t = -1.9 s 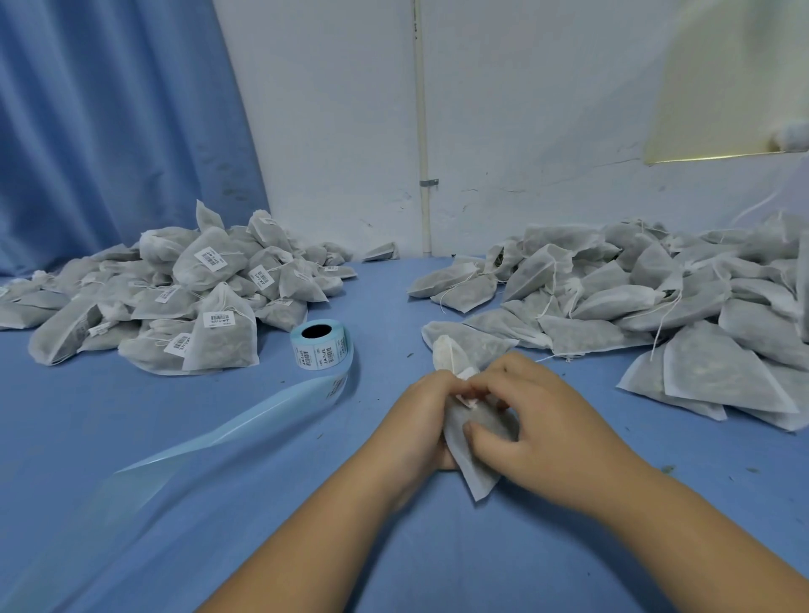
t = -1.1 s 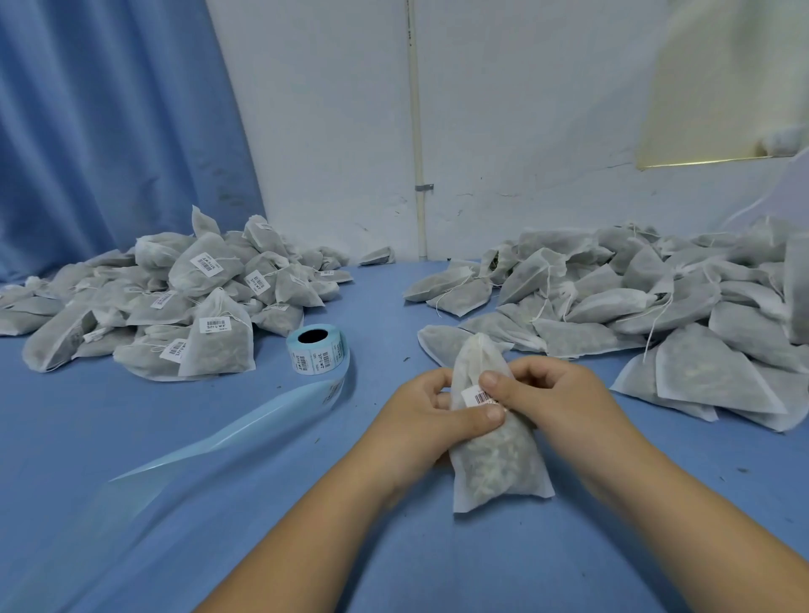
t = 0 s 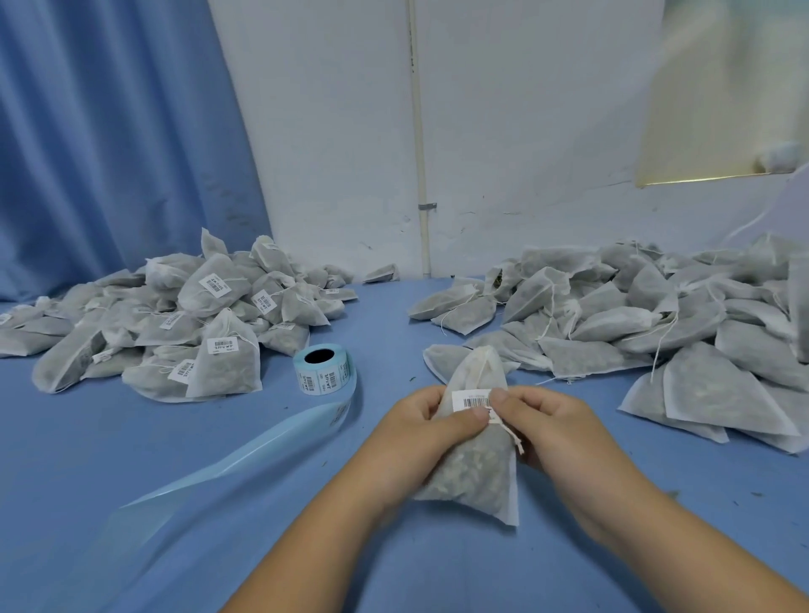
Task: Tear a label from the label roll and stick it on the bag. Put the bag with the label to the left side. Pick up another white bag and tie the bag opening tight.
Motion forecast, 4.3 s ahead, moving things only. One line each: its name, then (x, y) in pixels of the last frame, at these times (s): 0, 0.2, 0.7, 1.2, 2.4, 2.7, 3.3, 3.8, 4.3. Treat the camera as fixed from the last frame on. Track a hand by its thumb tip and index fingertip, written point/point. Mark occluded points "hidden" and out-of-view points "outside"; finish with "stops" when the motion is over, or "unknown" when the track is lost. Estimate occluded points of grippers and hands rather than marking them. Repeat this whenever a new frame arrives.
white mesh herb bag (first): (478, 445) (437, 396) (302, 347) (231, 207) hidden hidden hidden hidden hidden
white mesh herb bag (second): (720, 389) (720, 389) (720, 389) (720, 389) (720, 389) (702, 387) (687, 404) (592, 386) (581, 412)
white barcode label (first): (473, 402) (425, 364) (284, 324) (219, 191) hidden hidden hidden hidden hidden
left hand: (486, 414)/(485, 408) (439, 373)/(438, 378) (293, 322)/(308, 328) (246, 328)/(229, 314) (562, 374)/(572, 359) (577, 403)/(596, 391) (572, 408)/(591, 397) (576, 363)/(589, 365) (582, 354)/(585, 353)
right hand: (486, 395)/(472, 408) (452, 385)/(439, 406) (315, 353)/(314, 363) (258, 232)/(251, 234) (611, 406)/(583, 397) (720, 377)/(702, 360) (674, 406)/(698, 365) (586, 422)/(566, 371) (610, 370)/(602, 360)

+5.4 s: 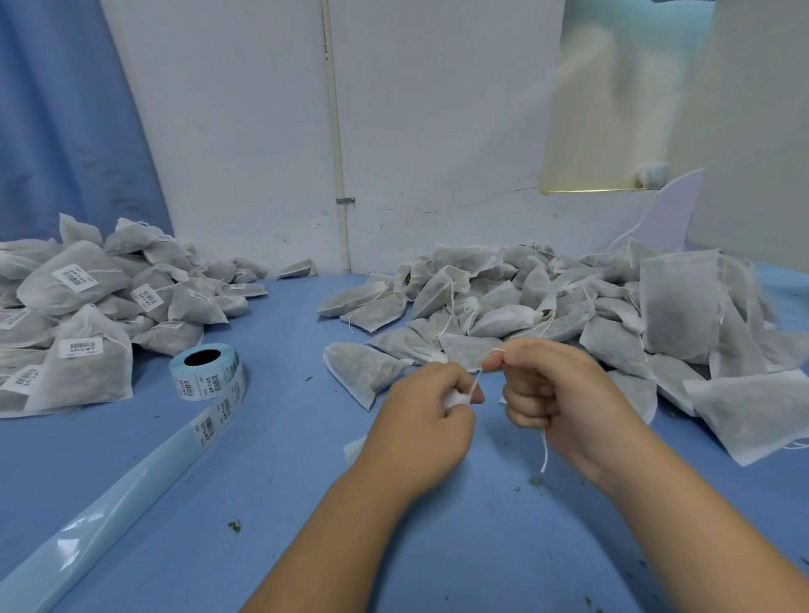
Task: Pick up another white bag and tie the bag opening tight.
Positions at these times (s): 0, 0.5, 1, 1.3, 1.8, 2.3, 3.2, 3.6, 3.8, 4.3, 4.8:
white mesh herb bag (second): (423, 423) (450, 456) (441, 458) (437, 458) (420, 489) (419, 503) (421, 479) (422, 481) (420, 484) (404, 502) (394, 505)
left hand: (457, 409)/(480, 404) (490, 399)/(496, 417) (486, 378)/(499, 379) (469, 371)/(494, 362) (458, 370)/(476, 350) (479, 391)/(493, 408) (463, 382)/(470, 398) (470, 387)/(476, 405) (470, 390)/(476, 408) (476, 407)/(476, 430) (483, 416)/(489, 437)
right hand: (500, 359)/(484, 369) (510, 359)/(500, 371) (498, 367)/(489, 372) (486, 373)/(485, 382) (471, 390)/(464, 400) (491, 377)/(487, 390) (473, 385)/(469, 386) (483, 387)/(480, 392) (477, 389)/(484, 397) (477, 418)/(479, 422) (492, 435)/(486, 438)

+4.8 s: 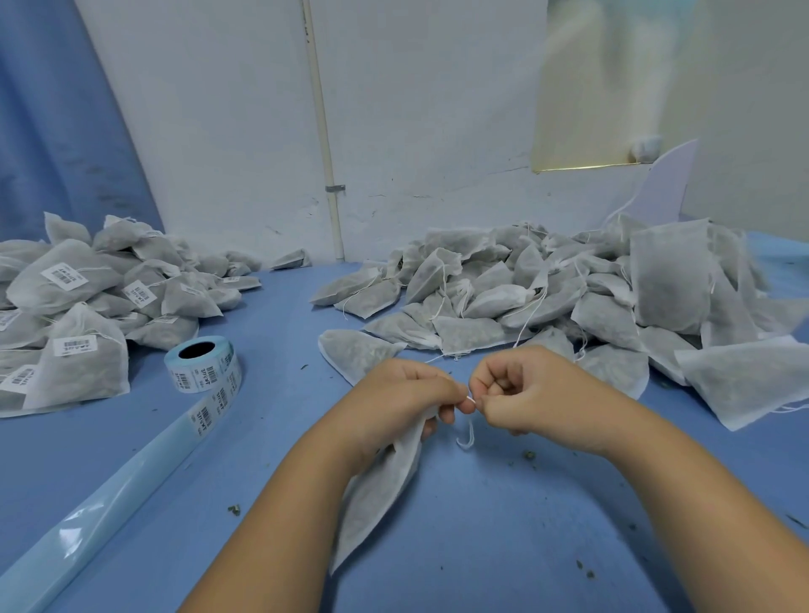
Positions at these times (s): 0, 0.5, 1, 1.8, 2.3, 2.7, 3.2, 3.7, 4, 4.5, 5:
white mesh herb bag (second): (386, 480) (382, 484) (385, 489) (394, 484) (398, 490) (398, 493) (396, 490) (397, 480) (406, 478) (410, 475) (407, 486)
left hand: (473, 392)/(479, 412) (473, 391)/(470, 405) (484, 406)/(476, 420) (467, 368)/(465, 398) (468, 376)/(460, 402) (466, 384)/(469, 394) (465, 384)/(469, 399) (463, 380)/(465, 394) (462, 376)/(470, 386) stops
right hand: (482, 410)/(477, 414) (493, 411)/(482, 412) (482, 412)/(482, 413) (469, 378)/(465, 368) (469, 389)/(461, 396) (467, 400)/(472, 415) (467, 401)/(485, 409) (465, 380)/(468, 389) (463, 383)/(466, 379) (464, 379)/(466, 382) (469, 371)/(472, 382)

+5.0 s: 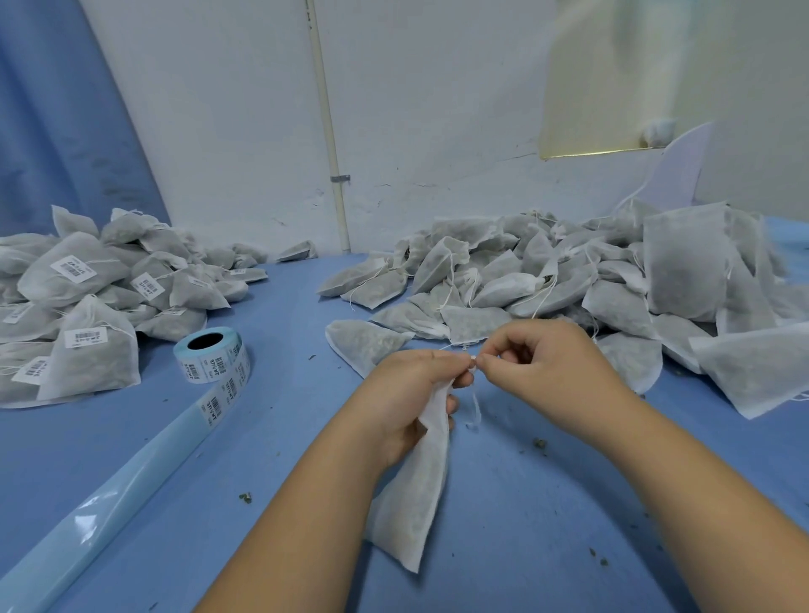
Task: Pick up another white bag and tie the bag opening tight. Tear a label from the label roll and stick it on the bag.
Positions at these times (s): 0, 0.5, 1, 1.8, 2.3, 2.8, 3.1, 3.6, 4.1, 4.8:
white mesh herb bag (second): (417, 474) (411, 487) (431, 476) (481, 415) (478, 409) (454, 385) (342, 381) (124, 403) (124, 419) (154, 420)
left hand: (472, 361)/(476, 372) (474, 364)/(481, 382) (469, 362)/(484, 380) (460, 350)/(463, 366) (478, 350)/(479, 367) (444, 348)/(452, 346) (321, 345)/(328, 347) (115, 374)/(137, 372) (128, 391)/(125, 398) (155, 392)/(165, 388)
right hand: (478, 360)/(482, 371) (512, 341)/(510, 353) (525, 320)/(541, 330) (483, 361)/(484, 363) (480, 368)/(472, 372) (504, 328)/(489, 325) (440, 383)/(422, 380) (296, 434)/(268, 445) (208, 406)/(199, 409) (197, 410)/(197, 411)

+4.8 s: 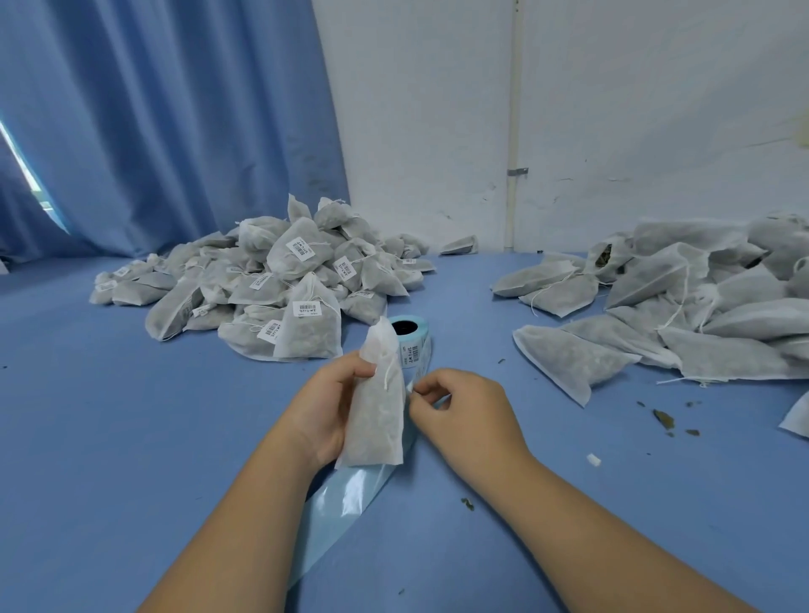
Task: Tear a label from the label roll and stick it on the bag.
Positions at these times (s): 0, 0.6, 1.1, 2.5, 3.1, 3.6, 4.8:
white mesh herb bag (second): (377, 399) (384, 410) (387, 408) (485, 424) (488, 434) stops
white barcode label (second): hidden hidden hidden (543, 355) (502, 368) (526, 381) (502, 374)
left hand: (377, 372)/(389, 371) (388, 378)/(396, 368) (392, 374)/(396, 367) (457, 376)/(450, 373) (474, 380)/(464, 384) (464, 379)/(454, 381) (482, 381)/(469, 383)
right hand: (412, 397)/(410, 398) (406, 392)/(418, 407) (426, 389)/(422, 402) (563, 357)/(557, 377) (513, 395)/(515, 408) (532, 393)/(528, 399) (508, 410)/(517, 415)

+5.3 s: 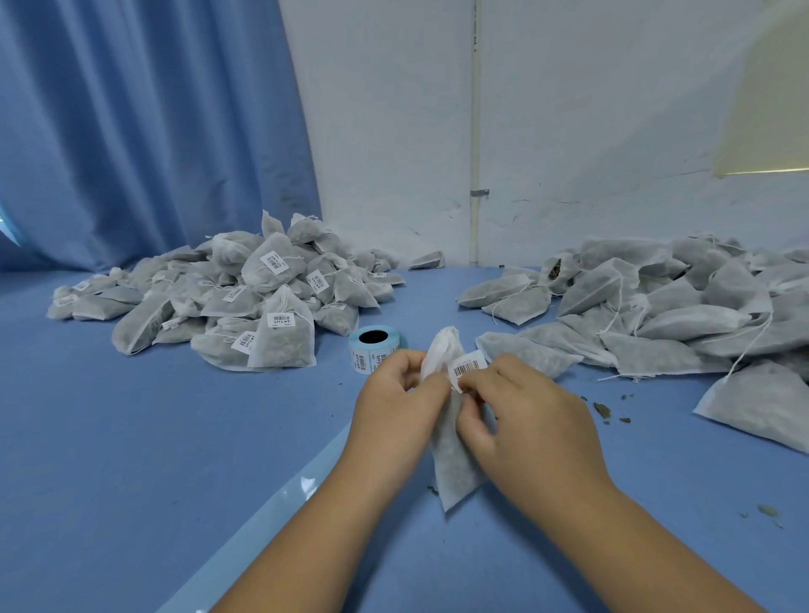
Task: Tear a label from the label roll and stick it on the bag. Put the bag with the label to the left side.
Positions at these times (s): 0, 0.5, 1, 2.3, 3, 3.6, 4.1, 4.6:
white mesh herb bag (second): (451, 425) (456, 424) (469, 435) (471, 442) (386, 379) (272, 317) (233, 189) (249, 211)
white barcode label (second): (468, 369) (460, 374) (479, 389) (475, 390) (391, 333) (286, 290) (249, 172) hidden
left hand: (442, 381)/(451, 367) (461, 374)/(450, 366) (477, 388)/(471, 378) (473, 397)/(491, 396) (396, 342)/(411, 345) (241, 351)/(265, 343) (240, 349)/(264, 343) (292, 322)/(313, 322)
right hand: (468, 405)/(472, 404) (470, 367)/(481, 347) (481, 368)/(484, 393) (476, 378)/(435, 391) (392, 372)/(386, 380) (299, 327)/(300, 332) (242, 214)/(246, 215) (305, 283)/(298, 285)

